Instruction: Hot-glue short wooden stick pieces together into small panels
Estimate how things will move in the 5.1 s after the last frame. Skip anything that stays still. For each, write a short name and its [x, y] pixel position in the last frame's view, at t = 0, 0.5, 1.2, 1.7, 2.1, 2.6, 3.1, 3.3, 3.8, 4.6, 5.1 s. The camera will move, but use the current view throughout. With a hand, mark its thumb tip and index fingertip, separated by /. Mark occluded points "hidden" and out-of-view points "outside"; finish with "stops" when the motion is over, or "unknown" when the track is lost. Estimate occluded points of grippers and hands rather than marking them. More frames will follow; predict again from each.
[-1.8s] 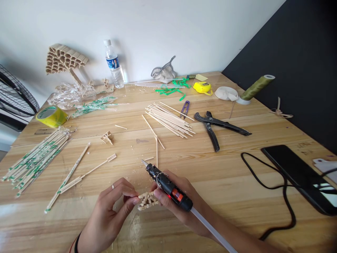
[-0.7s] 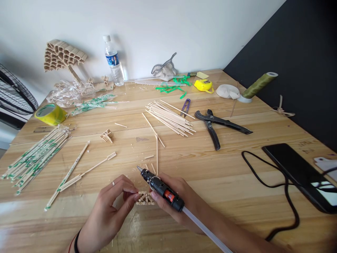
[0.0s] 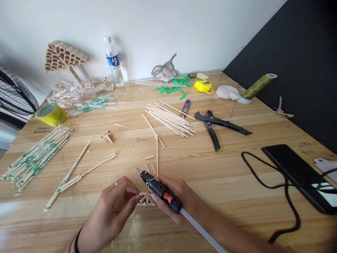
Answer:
black hot glue gun: [162, 192] [177, 178] [182, 175] [179, 177] [178, 177] [177, 178] [174, 180] [172, 181] [168, 186] [161, 194] [160, 195]
left hand: [138, 193]/[138, 202] [135, 191]/[136, 198] [137, 192]/[137, 199] [138, 194]/[137, 202] [138, 195]/[136, 204] [138, 195]/[137, 204] [139, 196]/[137, 205] [139, 196]/[137, 205] [140, 198]/[138, 206] [141, 198]/[138, 208] [142, 199]/[139, 211]
right hand: [153, 198]/[158, 199] [160, 176]/[161, 184] [162, 174]/[166, 190] [161, 175]/[165, 189] [161, 176]/[165, 188] [160, 177]/[164, 190] [159, 180]/[164, 191] [157, 181]/[163, 192] [155, 188]/[166, 195] [156, 200]/[159, 201] [156, 200]/[157, 202]

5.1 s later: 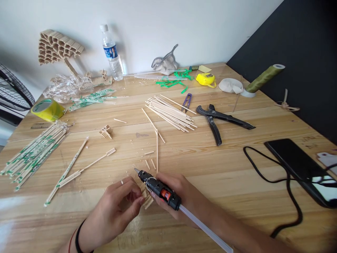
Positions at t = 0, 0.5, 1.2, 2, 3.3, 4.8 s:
black hot glue gun: [160, 190] [158, 190] [158, 190] [158, 190] [163, 181] [162, 183]
small glued wooden stick panel: [147, 198] [148, 199] [149, 200] [149, 201] stops
left hand: [142, 194]/[138, 205] [143, 195]/[138, 206] [143, 200]/[138, 210] [144, 201]/[138, 209] [141, 216]/[161, 213] [140, 206]/[156, 194]
right hand: [156, 195]/[156, 197] [154, 196]/[153, 197] [154, 196]/[150, 195] [152, 198]/[152, 196] [155, 184]/[163, 188] [156, 188]/[163, 191]

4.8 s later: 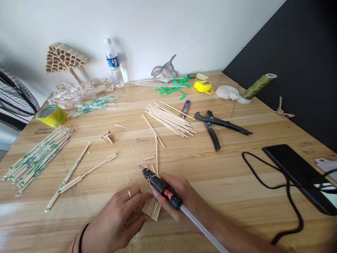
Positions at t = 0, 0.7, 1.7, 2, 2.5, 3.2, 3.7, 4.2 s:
black hot glue gun: [162, 188] [162, 189] [164, 186] [164, 185] [163, 186] [162, 186] [166, 181] [173, 177]
small glued wooden stick panel: [152, 209] [151, 208] [144, 193] [143, 191] [144, 194] [144, 195] [144, 195] [137, 182]
left hand: [141, 212]/[157, 200] [142, 209]/[158, 199] [139, 198]/[143, 191] [139, 196]/[141, 189] [140, 198]/[143, 195] [140, 199]/[143, 197] [140, 198]/[143, 196] [133, 187]/[128, 188]
right hand: [157, 194]/[163, 197] [156, 193]/[162, 197] [158, 190]/[165, 194] [158, 189]/[164, 193] [158, 192]/[164, 194] [158, 193]/[163, 195] [157, 183]/[167, 193] [160, 176]/[168, 190]

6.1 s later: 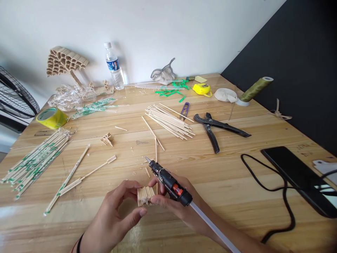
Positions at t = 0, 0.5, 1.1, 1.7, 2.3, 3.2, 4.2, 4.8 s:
black hot glue gun: [170, 183] [173, 182] [173, 180] [174, 194] [173, 189] [173, 189] [167, 190] [167, 192]
small glued wooden stick panel: [146, 195] [136, 188] [129, 186] [129, 185] [143, 195] [140, 192] [143, 195] [145, 198]
left hand: [143, 205]/[143, 189] [134, 194]/[133, 179] [127, 186]/[130, 174] [125, 187]/[130, 174] [144, 203]/[140, 191] [142, 200]/[137, 188] [149, 203]/[142, 195] [150, 205]/[143, 198]
right hand: [150, 200]/[152, 189] [156, 189]/[155, 183] [157, 184]/[167, 193] [156, 202]/[157, 205] [149, 201]/[152, 190] [150, 197]/[156, 192] [150, 196]/[155, 194] [154, 203]/[163, 201]

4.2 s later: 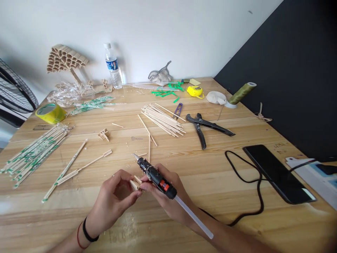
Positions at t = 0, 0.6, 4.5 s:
black hot glue gun: [156, 179] [155, 179] [166, 168]
small glued wooden stick panel: [136, 183] [135, 183] [127, 200]
left hand: [140, 190]/[134, 183] [140, 191]/[135, 185] outside
right hand: [141, 184]/[146, 181] [144, 187]/[152, 186] [147, 187]/[155, 178]

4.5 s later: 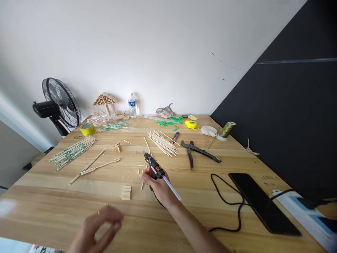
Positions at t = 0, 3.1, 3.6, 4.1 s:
black hot glue gun: [154, 167] [183, 156] [179, 158] [170, 162]
left hand: [118, 224]/[121, 222] [81, 150]/[76, 157] [81, 150]/[81, 155] [44, 150]/[50, 143]
right hand: [140, 173]/[147, 173] [172, 154]/[174, 162] [168, 157]/[171, 164] [163, 163]/[168, 168]

